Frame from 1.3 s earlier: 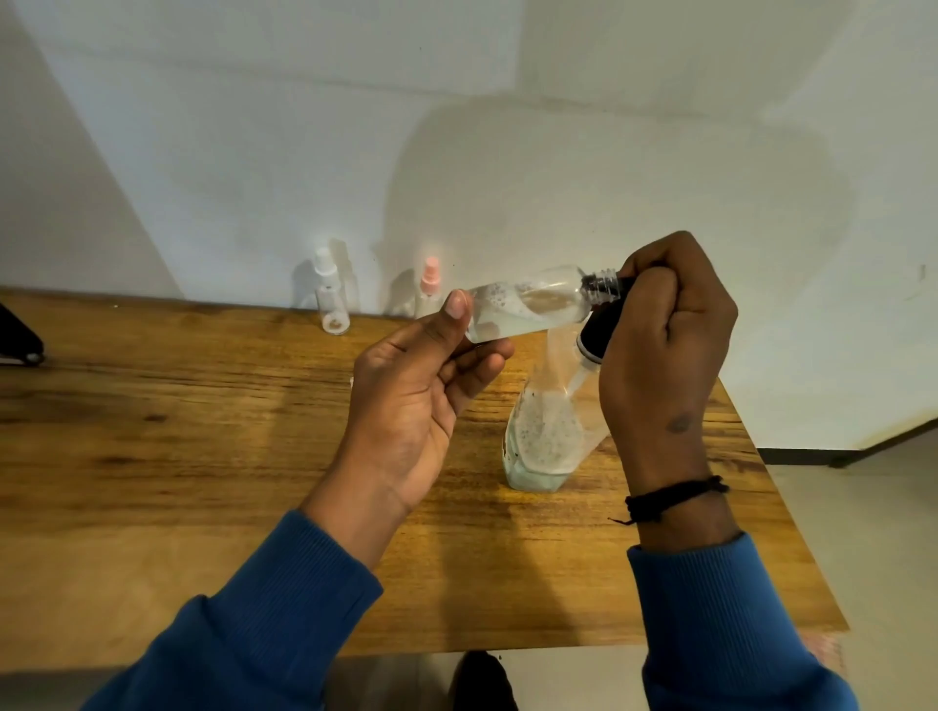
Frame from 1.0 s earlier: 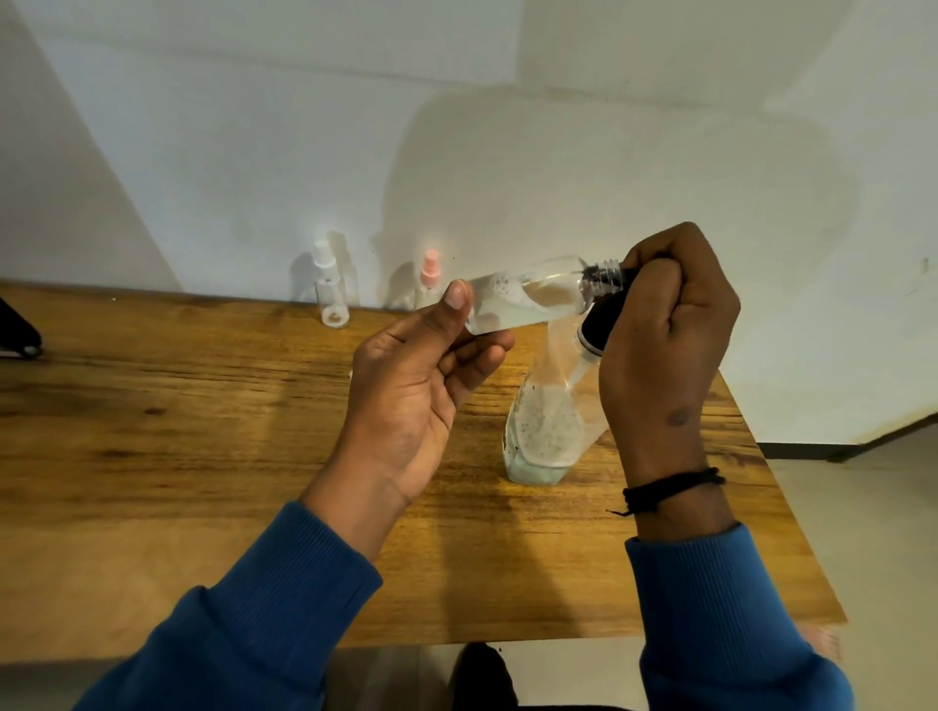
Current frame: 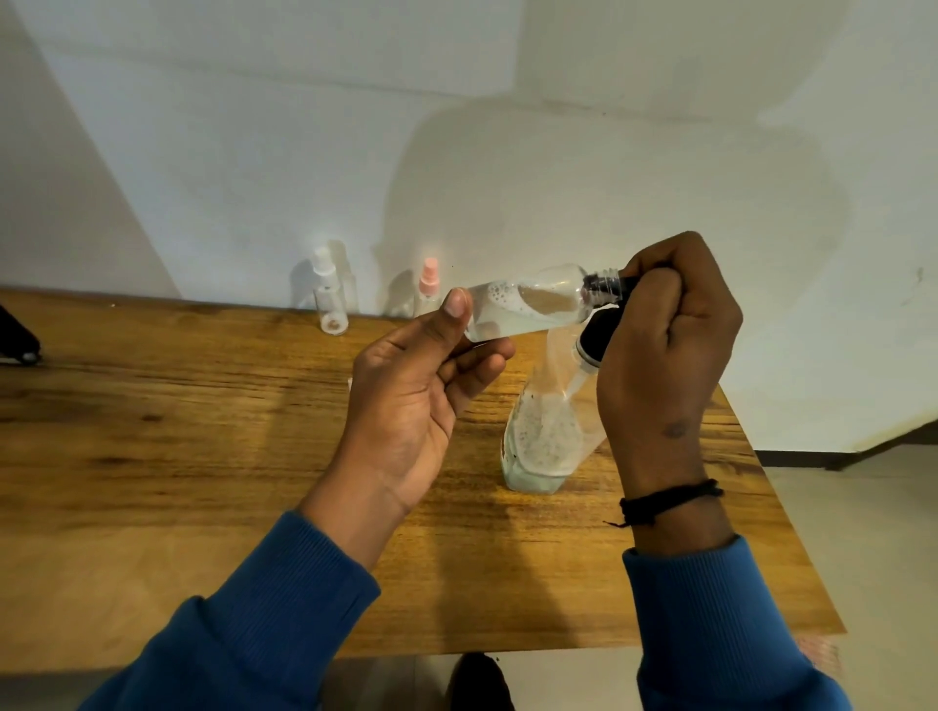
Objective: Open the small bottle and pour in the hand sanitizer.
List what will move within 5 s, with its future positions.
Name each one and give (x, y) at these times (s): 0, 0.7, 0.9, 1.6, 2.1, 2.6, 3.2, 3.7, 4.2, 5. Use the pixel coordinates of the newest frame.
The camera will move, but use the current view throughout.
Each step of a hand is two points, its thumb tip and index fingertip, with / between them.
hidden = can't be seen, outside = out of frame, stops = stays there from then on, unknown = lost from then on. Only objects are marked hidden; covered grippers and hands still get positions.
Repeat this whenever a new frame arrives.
left hand: (464, 303)/(486, 305) (462, 300)/(486, 301) (464, 302)/(489, 305) (469, 302)/(493, 302) (463, 302)/(490, 305) (465, 303)/(491, 306) (467, 312)/(481, 301) (479, 327)/(485, 286) stops

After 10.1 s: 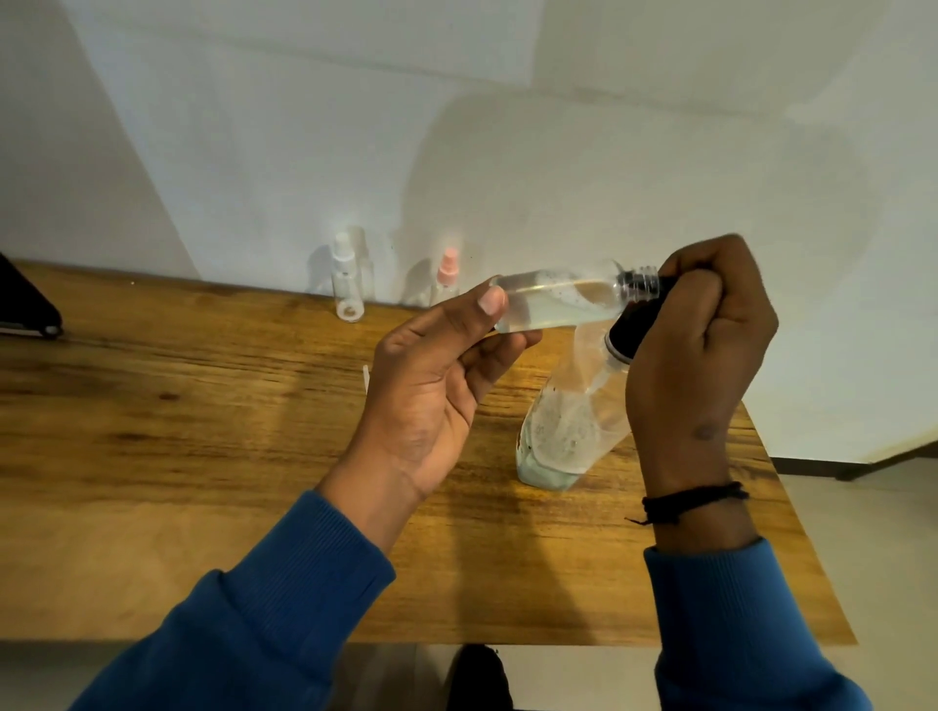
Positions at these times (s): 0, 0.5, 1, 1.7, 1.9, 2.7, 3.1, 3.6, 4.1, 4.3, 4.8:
left hand: (495, 299)/(510, 288) (496, 301)/(506, 294) (496, 300)/(510, 292) (493, 298)/(507, 292) (494, 301)/(509, 297) (494, 301)/(508, 293) (493, 302)/(507, 293) (494, 303)/(507, 279) stops

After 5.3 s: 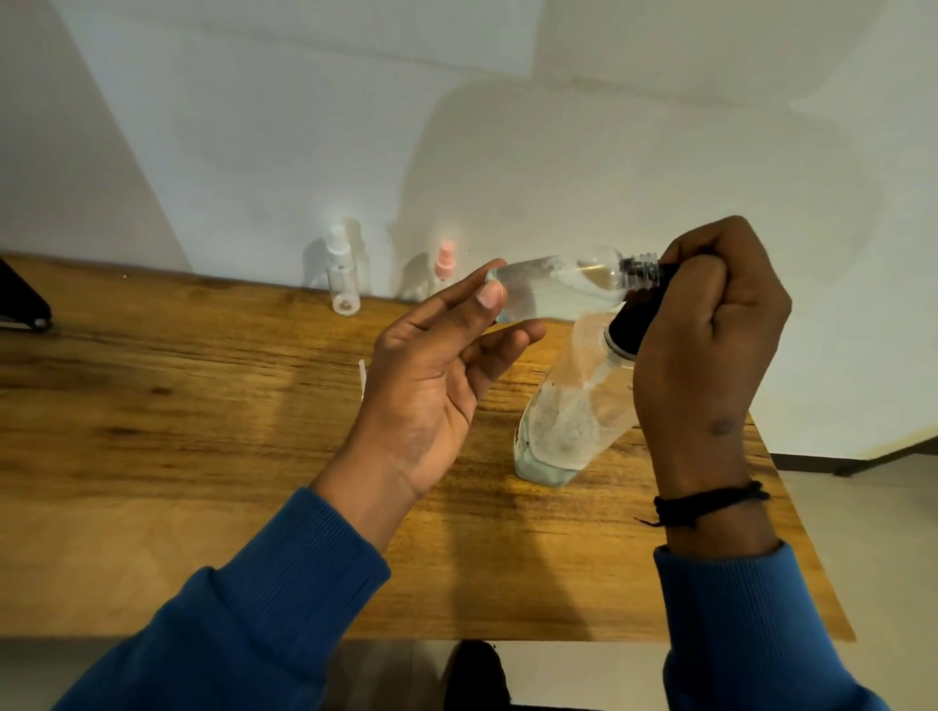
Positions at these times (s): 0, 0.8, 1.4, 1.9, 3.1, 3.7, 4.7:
left hand: (493, 295)/(505, 264) (489, 289)/(502, 273) (493, 290)/(509, 276) (493, 290)/(507, 288) stops

